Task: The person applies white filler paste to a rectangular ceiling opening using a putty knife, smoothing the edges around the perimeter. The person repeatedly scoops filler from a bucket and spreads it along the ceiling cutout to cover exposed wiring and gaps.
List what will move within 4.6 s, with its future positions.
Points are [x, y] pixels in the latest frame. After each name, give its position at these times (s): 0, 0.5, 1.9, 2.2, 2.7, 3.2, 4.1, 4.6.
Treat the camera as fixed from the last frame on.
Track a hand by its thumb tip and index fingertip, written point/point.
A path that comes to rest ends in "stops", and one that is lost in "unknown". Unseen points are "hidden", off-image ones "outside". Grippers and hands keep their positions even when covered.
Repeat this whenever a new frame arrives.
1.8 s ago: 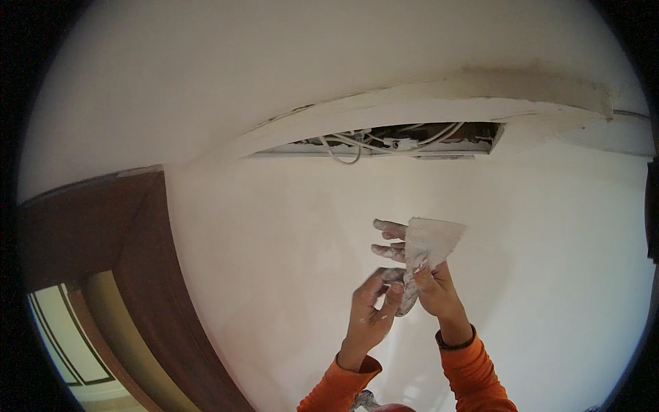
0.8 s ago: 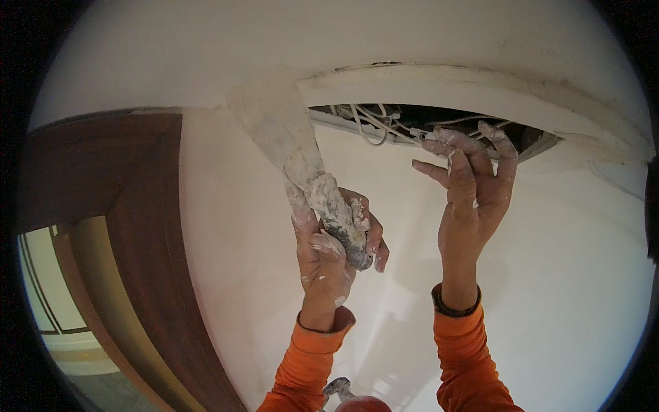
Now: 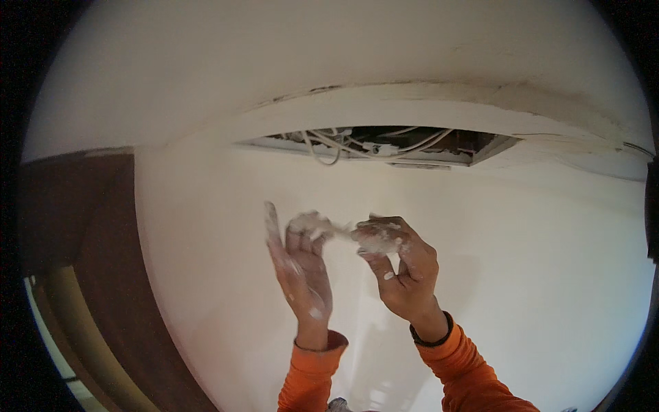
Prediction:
metal putty knife: [345, 234] [458, 234] [477, 151] [443, 169] [516, 245] [500, 193] [481, 214] [467, 172]
left hand: [271, 272]/[282, 205] [259, 144]/[272, 109] [291, 117]/[297, 78] [285, 117]/[310, 80] [281, 117]/[293, 76] [295, 110]/[297, 75] [338, 118]/[341, 75] [323, 115]/[330, 77]
right hand: [357, 258]/[362, 233] [420, 249]/[461, 232] [438, 184]/[483, 147] [421, 212]/[451, 177] [448, 272]/[506, 248] [468, 254]/[503, 203] [447, 302]/[499, 242] [400, 261]/[459, 190]

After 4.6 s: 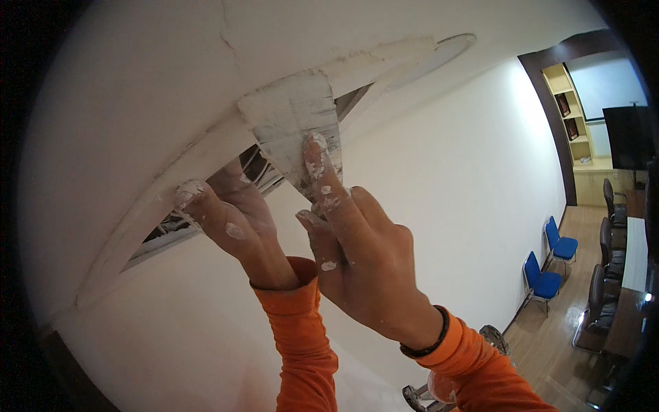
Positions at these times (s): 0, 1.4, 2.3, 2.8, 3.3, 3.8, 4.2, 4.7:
metal putty knife: [309, 154] [304, 181] [433, 117] [302, 164] [202, 249] [241, 209] [227, 213] [324, 203]
left hand: [192, 191]/[177, 161] [197, 194]/[177, 163] [218, 181]/[175, 161] [204, 181]/[172, 163] [205, 202]/[177, 177] [230, 200]/[184, 183] [213, 212]/[162, 191] [207, 182]/[168, 175]
right hand: [313, 238]/[312, 165] [335, 265]/[311, 167] [460, 171]/[446, 103] [348, 245]/[345, 143] [278, 344]/[243, 229] [286, 274]/[267, 183] [269, 300]/[251, 212] [380, 247]/[341, 175]

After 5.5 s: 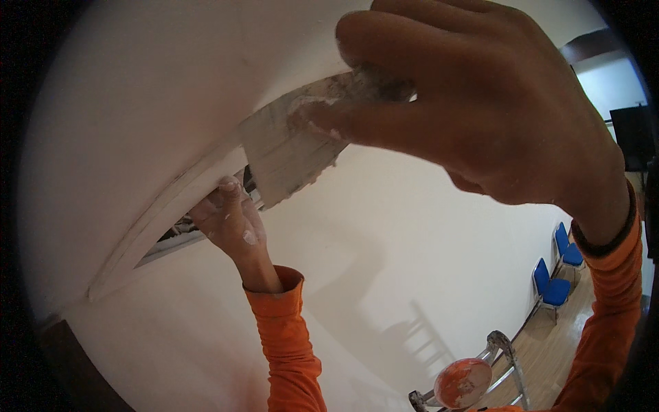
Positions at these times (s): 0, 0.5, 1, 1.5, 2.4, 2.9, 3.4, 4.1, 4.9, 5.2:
metal putty knife: [314, 129] [419, 85] [416, 160] [263, 166] [278, 156] [275, 166] [291, 139] [241, 158] [270, 197] [267, 180]
left hand: [225, 179]/[193, 169] [230, 181]/[187, 166] [229, 180]/[181, 165] [231, 190]/[192, 173] [226, 186]/[185, 178] [222, 184]/[186, 172] [230, 170]/[187, 157] [208, 179]/[183, 178] [219, 192]/[192, 181] [247, 182]/[206, 173]
right hand: [399, 110]/[364, 98] [462, 82]/[438, 71] [459, 202]/[426, 147] [275, 214]/[261, 169] [284, 218]/[285, 153] [294, 251]/[287, 168] [311, 245]/[306, 148] [265, 231]/[257, 161] [289, 276]/[278, 196] [304, 264]/[293, 190]

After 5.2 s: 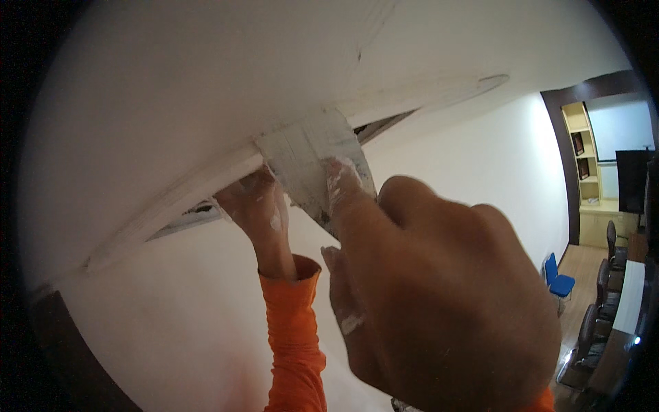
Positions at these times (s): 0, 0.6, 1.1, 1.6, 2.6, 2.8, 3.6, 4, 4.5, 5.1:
metal putty knife: [332, 183] [374, 193] [310, 147] [331, 97] [329, 59] [321, 108] [463, 81] [434, 72] [475, 102] [464, 158]
left hand: [273, 171]/[231, 155] [274, 171]/[228, 153] [256, 147]/[204, 126] [269, 122]/[211, 103] [255, 125]/[206, 108] [249, 146]/[200, 124] [232, 140]/[194, 126] [219, 148]/[191, 131] [219, 152]/[188, 137] [228, 153]/[206, 141]
right hand: [357, 270]/[357, 198] [381, 265]/[388, 186] [326, 237]/[318, 143] [367, 195]/[335, 102] [431, 80]/[349, 43] [424, 116]/[342, 90] [515, 82]/[467, 45] [496, 72]/[445, 39] [502, 148]/[485, 91] [503, 159]/[455, 132]

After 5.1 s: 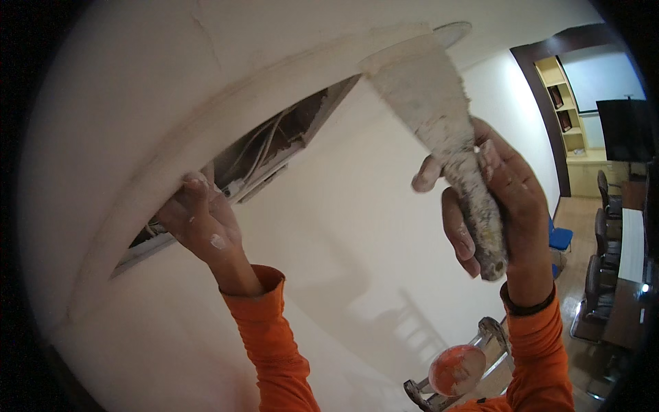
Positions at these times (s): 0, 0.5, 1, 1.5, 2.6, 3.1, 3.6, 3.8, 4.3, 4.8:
metal putty knife: [451, 144] [296, 243] [210, 205] [222, 221] [220, 224] [253, 254] [200, 201] [232, 172] [304, 127] [187, 187]
left hand: [195, 179]/[170, 171] [160, 209]/[153, 156] [174, 216]/[161, 199] [175, 224]/[155, 210] [177, 223]/[166, 200] [171, 201]/[168, 187] [181, 220]/[166, 197] [189, 206]/[164, 188] [178, 212]/[158, 187] [189, 203]/[188, 168]
right hand: [495, 142]/[436, 115] [358, 301]/[310, 237] [245, 266]/[211, 224] [262, 296]/[231, 246] [274, 323]/[233, 262] [332, 282]/[256, 241] [271, 204]/[207, 182] [301, 179]/[236, 147] [349, 155]/[297, 105] [236, 187]/[192, 168]

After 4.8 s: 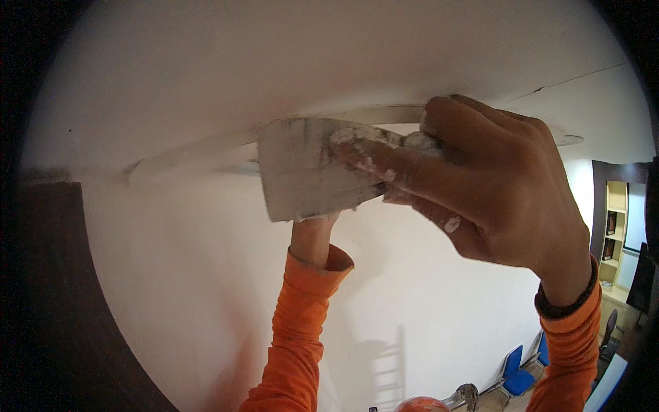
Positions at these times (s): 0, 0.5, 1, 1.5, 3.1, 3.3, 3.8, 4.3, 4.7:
metal putty knife: [345, 165] [397, 168] [416, 144] [439, 147] [111, 28] [113, 36] [130, 29] [287, 31] [277, 38]
left hand: [289, 168]/[306, 132] [338, 159]/[313, 130] [356, 151]/[333, 127] [356, 148]/[343, 126] [235, 73]/[226, 58] [239, 69]/[232, 54] [262, 74]/[258, 59] [289, 84]/[291, 70] [285, 77]/[288, 63]
right hand: [401, 201]/[374, 150] [440, 201]/[415, 150] [453, 170]/[436, 131] [464, 161]/[450, 132] [134, 39]/[112, 15] [136, 46]/[119, 23] [142, 38]/[138, 17] [314, 43]/[298, 19] [300, 50]/[284, 32]

